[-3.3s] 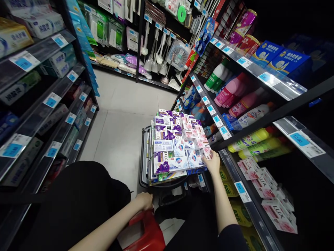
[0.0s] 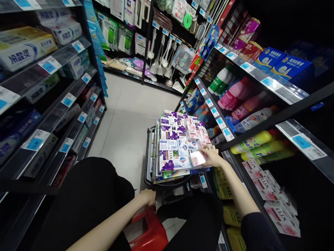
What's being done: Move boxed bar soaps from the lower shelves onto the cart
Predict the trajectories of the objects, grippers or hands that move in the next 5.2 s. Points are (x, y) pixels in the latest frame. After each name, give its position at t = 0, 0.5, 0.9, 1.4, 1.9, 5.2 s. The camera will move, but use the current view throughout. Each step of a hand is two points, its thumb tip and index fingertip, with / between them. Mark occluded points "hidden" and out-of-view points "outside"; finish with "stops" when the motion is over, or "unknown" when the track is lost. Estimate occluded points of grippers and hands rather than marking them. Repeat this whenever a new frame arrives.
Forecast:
right hand: (202, 167)/(198, 151) (205, 167)/(200, 152) (204, 167)/(200, 152) (204, 168)/(200, 152) (205, 167)/(200, 152) (253, 167)/(242, 162)

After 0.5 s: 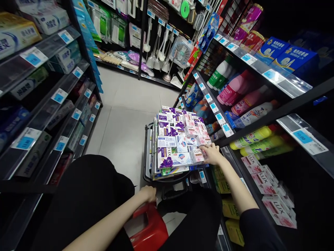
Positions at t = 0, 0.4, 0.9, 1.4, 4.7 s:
right hand: (204, 163)/(199, 148) (203, 163)/(199, 148) (203, 164)/(199, 149) (204, 164)/(199, 149) (253, 163)/(241, 158)

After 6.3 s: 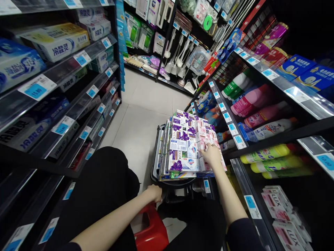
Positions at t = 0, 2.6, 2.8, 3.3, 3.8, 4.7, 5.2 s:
pink LUX soap box: hidden (198, 213) (176, 203) (176, 215) (189, 145) (188, 128) (185, 123)
left hand: (161, 200)/(160, 193) outside/(197, 206) (180, 233)/(178, 198) (177, 209)/(189, 203) (191, 146)/(181, 140) (187, 137)/(185, 121) unknown
right hand: (201, 149)/(207, 145) (206, 201)/(189, 195) (185, 209)/(170, 199) (169, 194)/(157, 190) (176, 191)/(166, 186) (177, 184)/(166, 182) (173, 182)/(162, 180)

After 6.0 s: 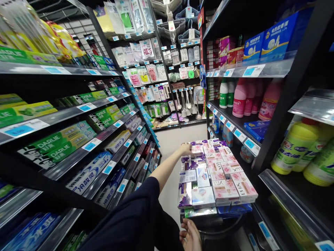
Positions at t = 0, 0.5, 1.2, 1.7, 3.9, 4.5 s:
pink LUX soap box: hidden hidden hidden hidden (179, 227) (186, 155)
left hand: (195, 156)/(192, 147) (196, 155)/(194, 145) (198, 154)/(195, 145) (199, 153)/(196, 145) (160, 229)/(195, 198) (186, 165)/(186, 150)
right hand: (190, 220)/(184, 220) (192, 220)/(186, 219) (191, 219)/(186, 219) (191, 219)/(185, 219) (195, 227)/(192, 225) (197, 225)/(195, 224)

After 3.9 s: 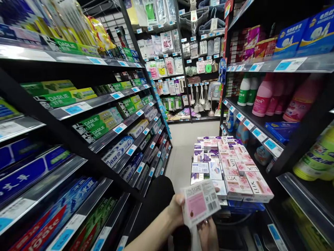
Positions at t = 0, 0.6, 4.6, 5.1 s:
pink LUX soap box: (201, 202) (199, 147) (199, 143) (199, 143)
left hand: (184, 201)/(212, 184) (198, 157)/(199, 143) (199, 165)/(203, 152) (202, 160)/(206, 157)
right hand: (205, 212)/(201, 210) (208, 210)/(204, 210) (212, 210)/(208, 210) (211, 210)/(207, 210)

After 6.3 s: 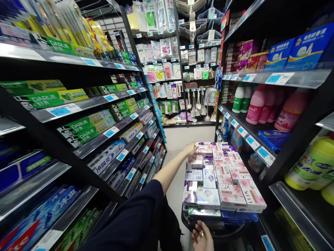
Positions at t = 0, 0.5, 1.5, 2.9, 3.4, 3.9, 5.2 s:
pink LUX soap box: hidden hidden hidden hidden hidden (198, 235) (211, 160)
right hand: (202, 222)/(199, 223) (204, 222)/(200, 222) (204, 222)/(199, 222) (207, 209)/(202, 211) (212, 224)/(208, 224) unknown

